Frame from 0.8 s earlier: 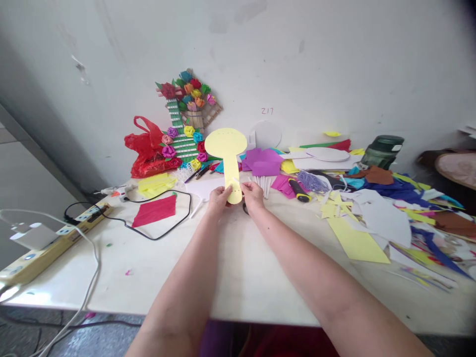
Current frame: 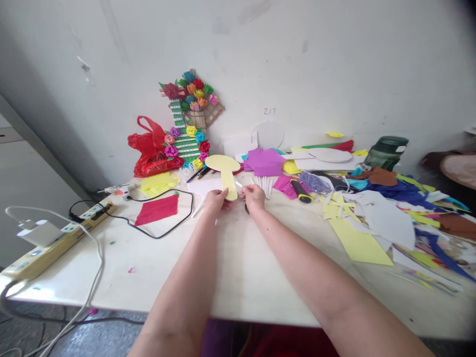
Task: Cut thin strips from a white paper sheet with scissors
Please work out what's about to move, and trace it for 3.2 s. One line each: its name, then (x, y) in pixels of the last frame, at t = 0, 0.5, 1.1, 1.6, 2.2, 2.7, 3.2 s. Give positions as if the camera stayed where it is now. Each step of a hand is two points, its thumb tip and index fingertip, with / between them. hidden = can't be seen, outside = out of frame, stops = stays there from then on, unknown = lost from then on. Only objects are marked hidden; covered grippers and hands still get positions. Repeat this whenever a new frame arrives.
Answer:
white pen barrel: (199, 207) (197, 205) (224, 200) (231, 200) (231, 201) (229, 208) (233, 201)
left hand: (231, 189)/(229, 196) (206, 199)/(203, 195) (228, 184)/(228, 185) (236, 190)/(234, 190) (236, 191)/(232, 193) (238, 193)/(239, 193) (237, 191)/(238, 192)

